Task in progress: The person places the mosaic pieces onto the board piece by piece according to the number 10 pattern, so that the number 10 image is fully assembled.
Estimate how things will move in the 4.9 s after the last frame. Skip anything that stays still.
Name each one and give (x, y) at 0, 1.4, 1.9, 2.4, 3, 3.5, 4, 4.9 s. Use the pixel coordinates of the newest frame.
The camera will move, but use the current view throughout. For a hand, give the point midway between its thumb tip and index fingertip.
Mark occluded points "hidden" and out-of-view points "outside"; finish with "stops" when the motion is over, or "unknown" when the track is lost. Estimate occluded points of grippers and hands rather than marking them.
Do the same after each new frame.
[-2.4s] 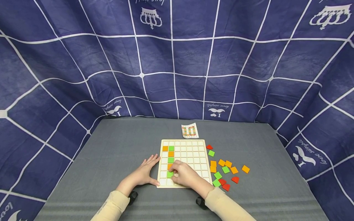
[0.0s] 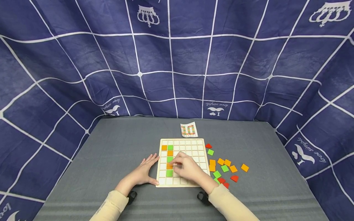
orange square tile: (245, 168) (245, 168) (244, 168) (236, 156) (189, 153) (166, 167) (162, 172) (162, 173)
right hand: (169, 168) (244, 171) (245, 173) (235, 159) (187, 156) (162, 170) (159, 175) (160, 173)

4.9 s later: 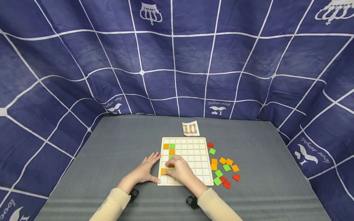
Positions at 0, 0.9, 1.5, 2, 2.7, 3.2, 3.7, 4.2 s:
orange square tile: (235, 168) (235, 168) (235, 168) (235, 168) (235, 168) (233, 162) (218, 151) (196, 151)
right hand: (162, 171) (220, 149) (233, 166) (233, 172) (236, 173) (232, 166) (215, 154) (194, 155)

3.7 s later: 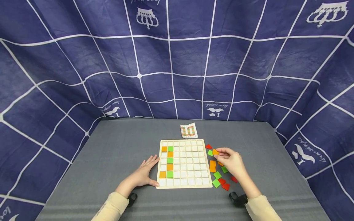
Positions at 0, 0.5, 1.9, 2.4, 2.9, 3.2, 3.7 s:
orange square tile: (216, 152) (194, 153) (177, 174) stops
right hand: (214, 155) (192, 157) (172, 177) (183, 167) (208, 148) (210, 144) (205, 148)

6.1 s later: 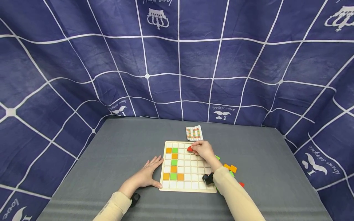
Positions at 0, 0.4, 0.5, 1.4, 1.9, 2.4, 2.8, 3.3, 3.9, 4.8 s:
green square tile: (218, 158) (218, 158) (218, 158) (218, 158) (218, 158) (218, 158) (218, 158) (216, 159) (217, 158) (191, 152)
right hand: (189, 148) (186, 150) (186, 150) (188, 151) (207, 145) (220, 153) (216, 159) (214, 162) (215, 161) (188, 155)

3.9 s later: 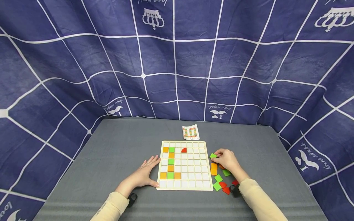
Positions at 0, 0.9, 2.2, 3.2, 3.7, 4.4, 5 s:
green square tile: (213, 156) (187, 151) (184, 155) stops
right hand: (211, 160) (185, 154) (180, 158) (218, 149) (229, 165) (228, 170) (228, 166)

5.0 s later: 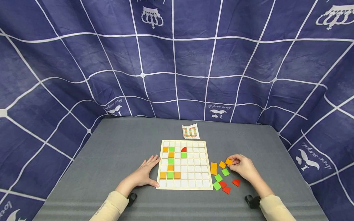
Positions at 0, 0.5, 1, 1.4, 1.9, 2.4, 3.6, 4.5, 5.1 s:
orange square tile: (229, 162) (213, 154) (190, 154) (185, 160) stops
right hand: (227, 166) (211, 157) (187, 158) (183, 163) (182, 164) (181, 164) (221, 156) (224, 176) (227, 176)

